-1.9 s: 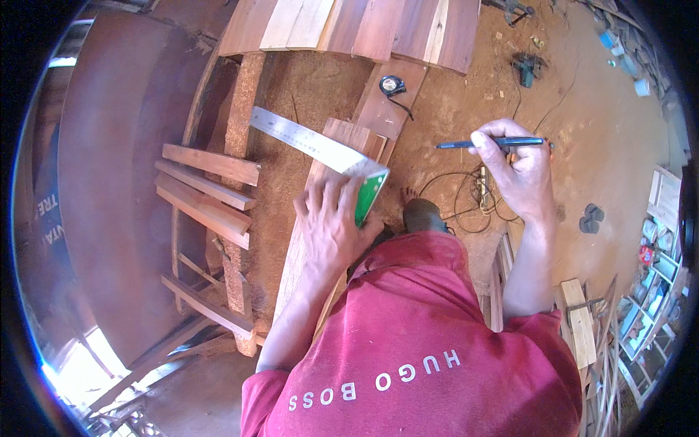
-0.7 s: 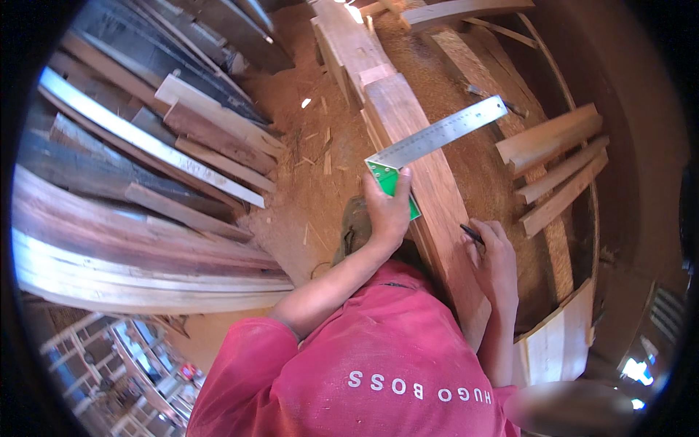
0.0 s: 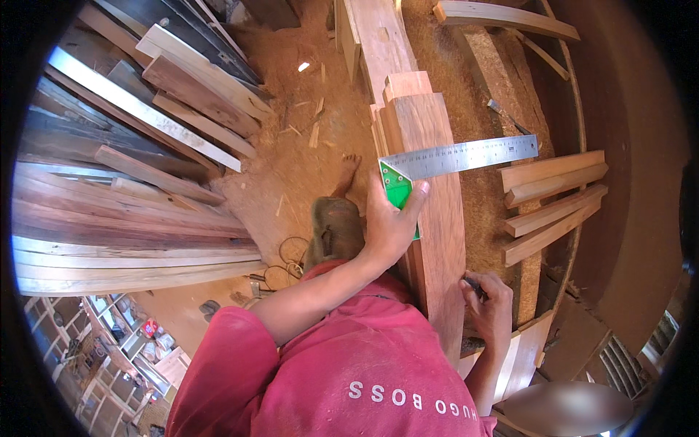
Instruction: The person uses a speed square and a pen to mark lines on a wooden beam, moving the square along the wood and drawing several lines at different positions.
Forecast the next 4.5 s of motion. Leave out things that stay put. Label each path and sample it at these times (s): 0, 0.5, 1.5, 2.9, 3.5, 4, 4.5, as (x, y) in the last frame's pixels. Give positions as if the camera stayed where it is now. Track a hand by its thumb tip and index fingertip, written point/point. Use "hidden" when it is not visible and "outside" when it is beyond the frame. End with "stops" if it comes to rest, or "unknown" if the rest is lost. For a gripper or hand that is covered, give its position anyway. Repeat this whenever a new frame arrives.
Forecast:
steel try square with green handle: (431, 163) (431, 164) (430, 167) (430, 166) (430, 165) (432, 166) (429, 144)
black pen: (474, 285) (538, 245) (462, 132) (455, 129) (457, 125) (491, 186) (472, 197)
left hand: (423, 184)/(401, 171) (423, 187)/(403, 173) (424, 189)/(402, 172) (424, 190)/(400, 170) (422, 190)/(400, 172) (422, 188)/(399, 172) (420, 167)/(397, 152)
right hand: (465, 289)/(468, 277) (548, 233)/(522, 241) (455, 115)/(453, 125) (443, 115)/(447, 122) (449, 109)/(452, 117) (478, 187)/(484, 179) (450, 206)/(465, 193)

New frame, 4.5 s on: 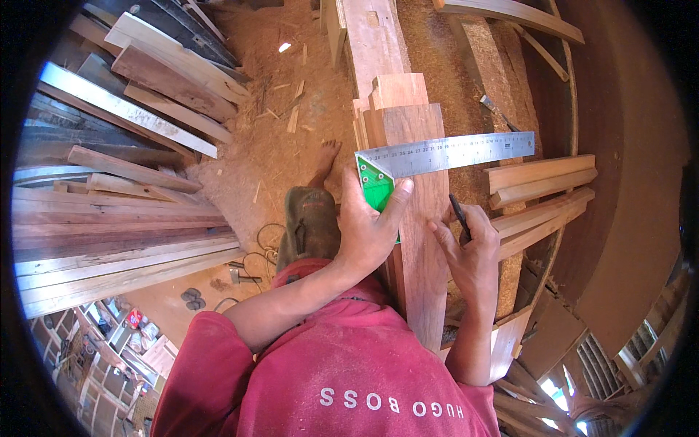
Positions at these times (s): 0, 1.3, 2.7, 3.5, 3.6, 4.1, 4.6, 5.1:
steel try square with green handle: (417, 157) (415, 159) (415, 160) (260, 29) (279, 35) (343, 48) (352, 35) (351, 37)
black pen: (460, 216) (498, 150) (464, 120) (538, 339) (494, 373) (413, 382) (434, 388) (436, 342)
reddish wooden beam with tenon: (423, 229) (423, 229) (423, 229) (423, 229) (423, 229) (409, 282) (402, 221) (408, 222)
left hand: (405, 184)/(380, 163) (407, 187)/(382, 162) (406, 188)/(378, 163) (261, 43)/(270, 52) (268, 33)/(273, 43) (372, 77)/(363, 66) (381, 65)/(377, 45) (386, 78)/(383, 54)
right hand: (435, 224)/(452, 211) (508, 135)/(481, 146) (448, 101)/(450, 111) (531, 333)/(524, 330) (493, 364)/(490, 364) (418, 378)/(420, 375) (440, 390)/(436, 375) (429, 339)/(432, 334)

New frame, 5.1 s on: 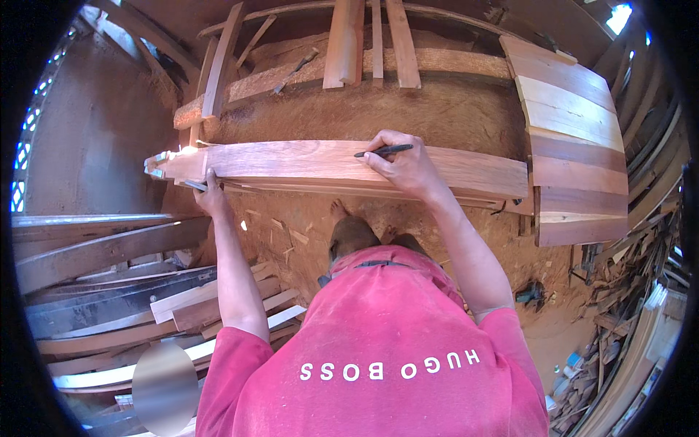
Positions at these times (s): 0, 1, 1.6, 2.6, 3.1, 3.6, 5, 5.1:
steel try square with green handle: (188, 184) (188, 183) (176, 158) (426, 134) (471, 172) (474, 182) (498, 180) (498, 180)
black pen: (384, 151) (527, 200) (536, 182) (574, 219) (486, 256) (538, 242) (529, 205) (530, 205)
reddish wooden beam with tenon: (352, 163) (367, 164) (368, 176) (359, 248) stops
left hand: (210, 170)/(203, 169) (206, 170)/(198, 168) (189, 159)/(181, 155) (394, 132)/(390, 102) (458, 159)/(460, 133) (461, 174)/(458, 147) (484, 180)/(482, 151) (485, 180)/(482, 151)
right hand: (368, 160)/(372, 155) (522, 190)/(518, 195) (518, 178)/(526, 178) (560, 200)/(551, 198) (469, 247)/(470, 246) (558, 238)/(531, 219) (512, 193)/(519, 190) (512, 193)/(518, 190)

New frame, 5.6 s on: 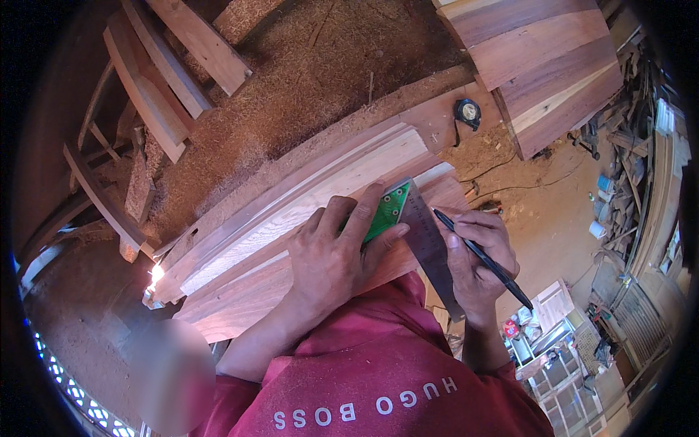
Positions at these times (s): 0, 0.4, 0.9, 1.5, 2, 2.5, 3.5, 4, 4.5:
steel try square with green handle: (421, 225) (419, 225) (418, 224) (422, 227) (165, 304) (189, 323) (209, 328) stops
black pen: (483, 258) (478, 258) (492, 298) (536, 188) (369, 232) (192, 288) (185, 286) (185, 289) (182, 294)
left hand: (401, 234)/(377, 183) (400, 233)/(377, 185) (394, 228)/(372, 183) (392, 231)/(367, 185) (214, 332)/(191, 311) (212, 316)/(192, 318) (203, 304)/(189, 304) (192, 307)/(189, 304) (195, 306)/(189, 304)
right hand: (448, 236)/(458, 227) (445, 235)/(453, 226) (462, 274)/(469, 268) (475, 176)/(482, 160) (342, 237)/(310, 205) (198, 307)/(203, 297) (199, 306)/(200, 300) (197, 306)/(199, 301) (194, 311)/(195, 304)

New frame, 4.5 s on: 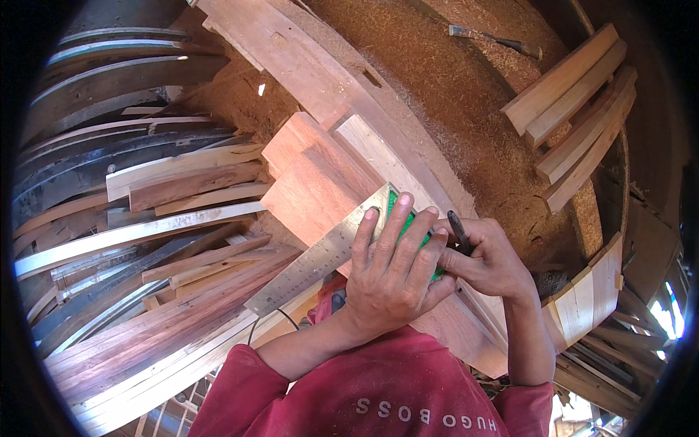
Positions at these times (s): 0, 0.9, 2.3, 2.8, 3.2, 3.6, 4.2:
steel try square with green handle: (339, 240) (336, 240) (338, 244) (337, 247) (343, 241) (553, 212) (534, 392)
black pen: (459, 234) (456, 232) (400, 175) (380, 178) (431, 203) (480, 352) (491, 414)
reddish wooden beam with tenon: (399, 268) (399, 268) (399, 268) (399, 268) (399, 268) (408, 231) (433, 180)
left hand: (450, 269)/(433, 239) (450, 269)/(430, 239) (454, 267)/(441, 228) (456, 271)/(445, 233) (447, 294)/(436, 278) (433, 323)/(473, 313) (427, 276)/(480, 244)
right hand: (430, 256)/(425, 242) (429, 256)/(423, 243) (359, 201)/(370, 193) (345, 202)/(362, 192) (416, 215)/(418, 214) (579, 294)/(578, 278) (495, 410)/(501, 397)

